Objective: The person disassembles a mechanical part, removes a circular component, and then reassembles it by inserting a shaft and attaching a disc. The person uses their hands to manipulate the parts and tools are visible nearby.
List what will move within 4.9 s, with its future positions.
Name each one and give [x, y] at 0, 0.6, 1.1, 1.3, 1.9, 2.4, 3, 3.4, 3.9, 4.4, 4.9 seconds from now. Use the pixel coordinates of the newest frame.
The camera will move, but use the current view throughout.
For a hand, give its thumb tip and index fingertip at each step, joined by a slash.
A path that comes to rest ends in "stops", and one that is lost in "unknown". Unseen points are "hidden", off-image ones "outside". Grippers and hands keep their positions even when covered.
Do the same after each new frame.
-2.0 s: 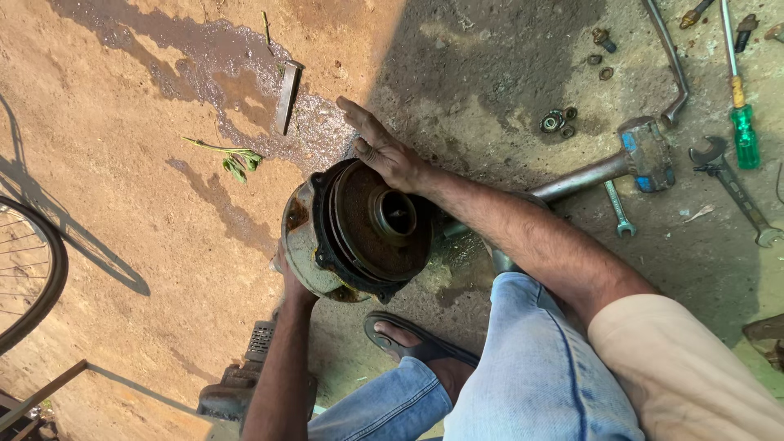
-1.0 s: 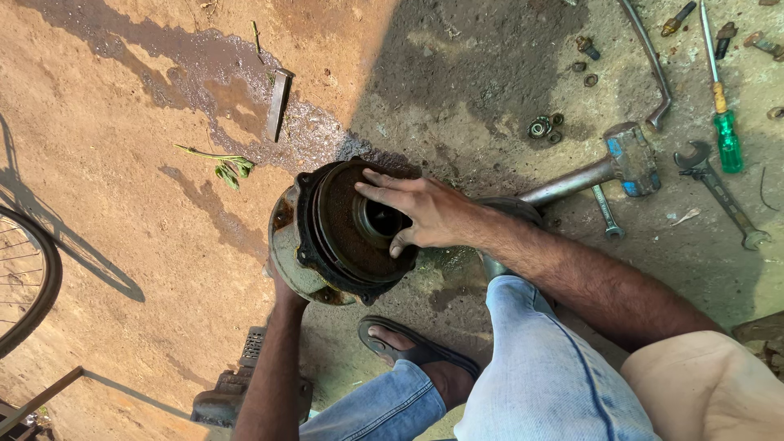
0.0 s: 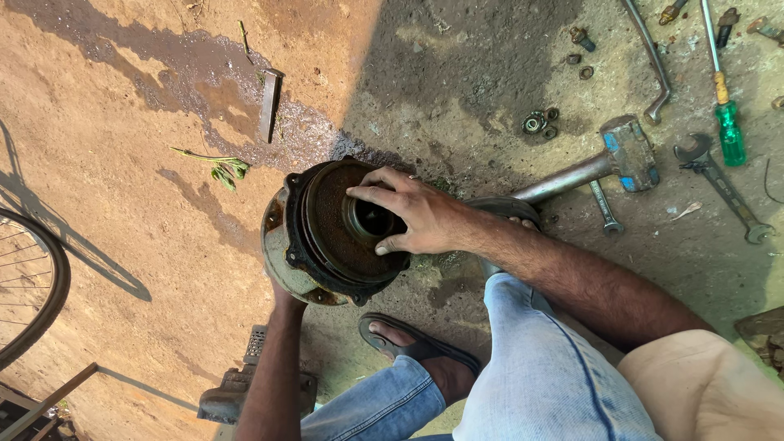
round metal impeller disc: [359, 220] [360, 213] [367, 217] [370, 215] [373, 210] [378, 211] [375, 215] [374, 212] [420, 182] [487, 51] [501, 93]
bell-shaped pump housing: [306, 235] [306, 229] [311, 235] [314, 233] [317, 229] [313, 233] [282, 226] stops
left hand: [306, 248]/[307, 240] [304, 241]/[304, 233] [327, 249]/[297, 232] [334, 253]/[304, 230] [340, 254]/[321, 235] [332, 261]/[318, 235] [337, 273]/[325, 256] [359, 277]/[351, 246] [391, 270]/[390, 228] [330, 135]/[305, 102] [283, 164]/[267, 140]
right hand: [382, 253]/[352, 192] [349, 119]/[365, 108] [385, 239]/[388, 218] [383, 236]/[387, 219] [390, 227]/[389, 217] [369, 190]/[366, 146] [364, 196]/[362, 154] [364, 200]/[358, 155] [389, 171]/[384, 118] [488, 79]/[486, 73] [403, 196]/[401, 167]

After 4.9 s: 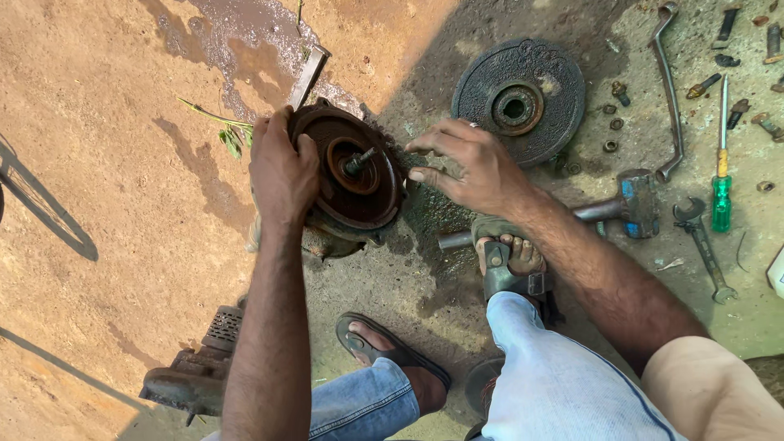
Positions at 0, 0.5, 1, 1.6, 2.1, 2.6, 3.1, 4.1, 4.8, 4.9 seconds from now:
bell-shaped pump housing: [337, 178] [342, 189] [332, 192] [331, 187] [268, 232] [217, 341] [240, 277] [264, 241] [268, 225] [261, 226]
rotor with steel shaft: [256, 233] [265, 242] [268, 243] [272, 236] [278, 241] [267, 275] [297, 216] [336, 208] [354, 211] [358, 216]
left hand: [299, 136]/[285, 110] [321, 185]/[292, 152] [326, 190]/[298, 157] [334, 185]/[308, 153] [338, 177]/[309, 154] [334, 205]/[308, 190] [303, 232]/[296, 230] [324, 230]/[353, 210] [368, 248]/[343, 223] [376, 249]/[343, 216]
right hand: [416, 182]/[416, 155] [361, 192]/[366, 186] [415, 117]/[425, 122] [529, 149]/[533, 135] [466, 183]/[463, 159] [301, 205]/[283, 177] [322, 193]/[296, 161] [368, 148]/[298, 99] [386, 143]/[312, 103] [381, 142]/[304, 100]

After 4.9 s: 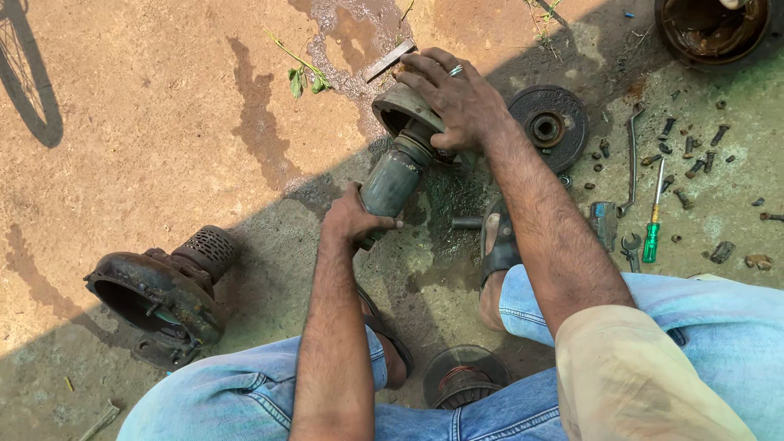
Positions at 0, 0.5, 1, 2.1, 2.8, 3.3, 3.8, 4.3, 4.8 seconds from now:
rotor with steel shaft: [390, 186] [402, 193] [410, 196] [422, 211] [424, 230] [422, 230] [425, 230] [429, 236] [423, 265]
split ring washer: hidden hidden hidden hidden [426, 177] [422, 177] [422, 174] [422, 182] [417, 226]
left hand: [393, 221]/[361, 188] [404, 230]/[381, 208] [414, 232]/[394, 218] [445, 207]/[400, 185] [431, 227]/[425, 215] [422, 206]/[410, 202] [433, 203]/[408, 194] [435, 209]/[407, 198] [433, 260]/[420, 234]
right hand: [434, 134]/[403, 68] [437, 132]/[402, 70] [434, 127]/[409, 74] [406, 129]/[404, 90] [421, 126]/[413, 85] [418, 124]/[413, 87] [415, 126]/[410, 88] [419, 128]/[411, 89] [435, 93]/[417, 60]

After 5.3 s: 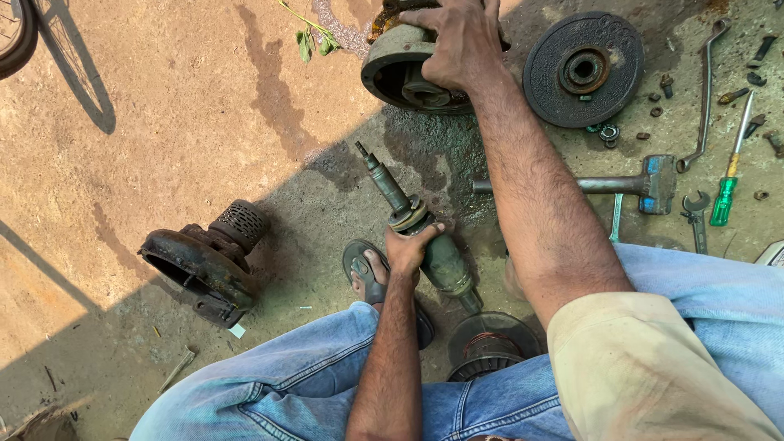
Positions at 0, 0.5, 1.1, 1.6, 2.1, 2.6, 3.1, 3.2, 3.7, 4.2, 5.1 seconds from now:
bell-shaped pump housing: [416, 64] [421, 73] [415, 79] [414, 80] [413, 83] [413, 77] [414, 78] [412, 78] [413, 75] [415, 61] [449, 26]
split ring washer: [407, 212] [393, 199] [404, 193] [392, 192] [366, 153] [365, 133] [339, 134] [336, 160] [326, 183] stops
left hand: [439, 230]/[420, 216] [430, 217]/[395, 231] [435, 221]/[401, 213] [400, 187]/[389, 191] [381, 160]/[358, 154] [355, 147]/[344, 137] [332, 152]/[320, 140] [332, 182]/[316, 175] [393, 190]/[369, 187] [422, 199]/[379, 191] [425, 200]/[380, 192]
right hand: [440, 60]/[412, 20] [437, 65]/[418, 25] [451, 77]/[417, 38] [450, 77]/[419, 39] [443, 82]/[421, 45] [433, 85]/[421, 47] [434, 84]/[422, 47] [433, 83]/[420, 47] [435, 74]/[410, 35] [444, 31]/[417, 2] outside

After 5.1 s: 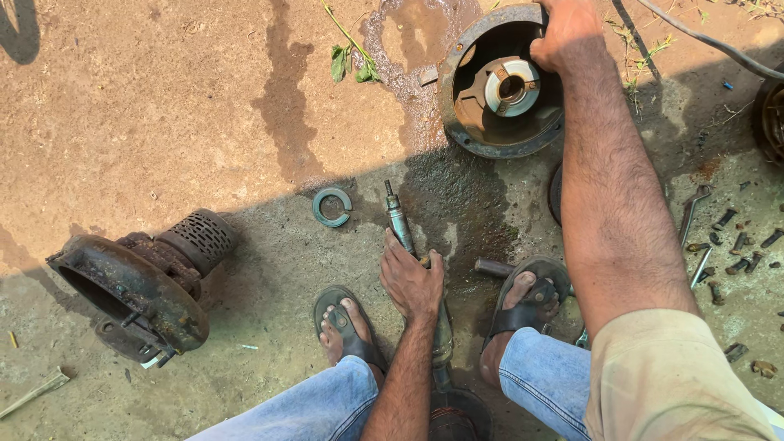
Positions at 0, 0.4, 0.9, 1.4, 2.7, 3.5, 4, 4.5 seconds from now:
bell-shaped pump housing: [507, 83] [512, 69] [523, 134] stops
rotor with steel shaft: [426, 300] [428, 301] [425, 299] [433, 311] [434, 306] [445, 303] stops
left hand: [430, 253]/[385, 231] [434, 252]/[385, 229] [433, 262]/[382, 226] [466, 284]/[463, 232] [481, 286]/[449, 234] [460, 277]/[425, 226] [450, 277]/[422, 224] [449, 277]/[424, 225]
right hand: [541, 43]/outside [552, 41]/[541, 8] [618, 144]/[594, 120] [566, 224]/[553, 201] [501, 197]/[494, 202] [511, 271]/[477, 243] [505, 287]/[468, 266] [507, 282]/[471, 273]

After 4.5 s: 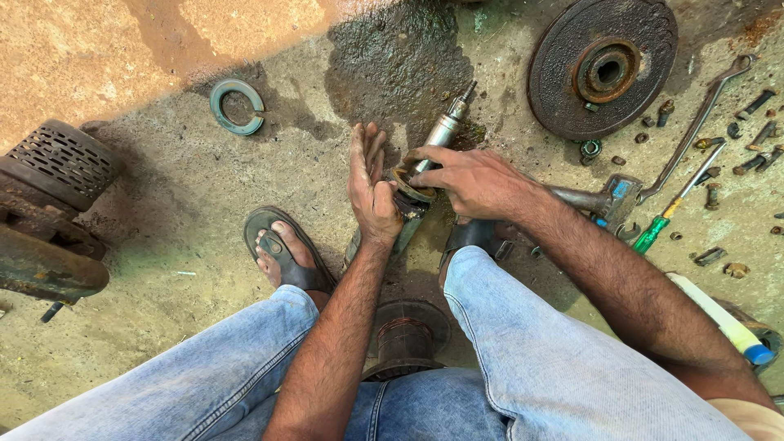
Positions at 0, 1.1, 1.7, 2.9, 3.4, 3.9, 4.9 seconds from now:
rotor with steel shaft: [392, 218] [404, 217] [417, 204] [436, 173] [455, 199] [342, 226] [438, 142]
left hand: [389, 189]/[357, 125] [417, 250]/[369, 197] [425, 244]/[382, 180] [428, 199]/[408, 114] [423, 238]/[416, 112] [396, 251]/[323, 173] [466, 169]/[394, 108]
right hand: [461, 189]/[420, 181] [465, 134]/[450, 115] [502, 116]/[494, 95] [624, 191]/[601, 152] [495, 294]/[497, 302] [535, 151]/[552, 95] outside

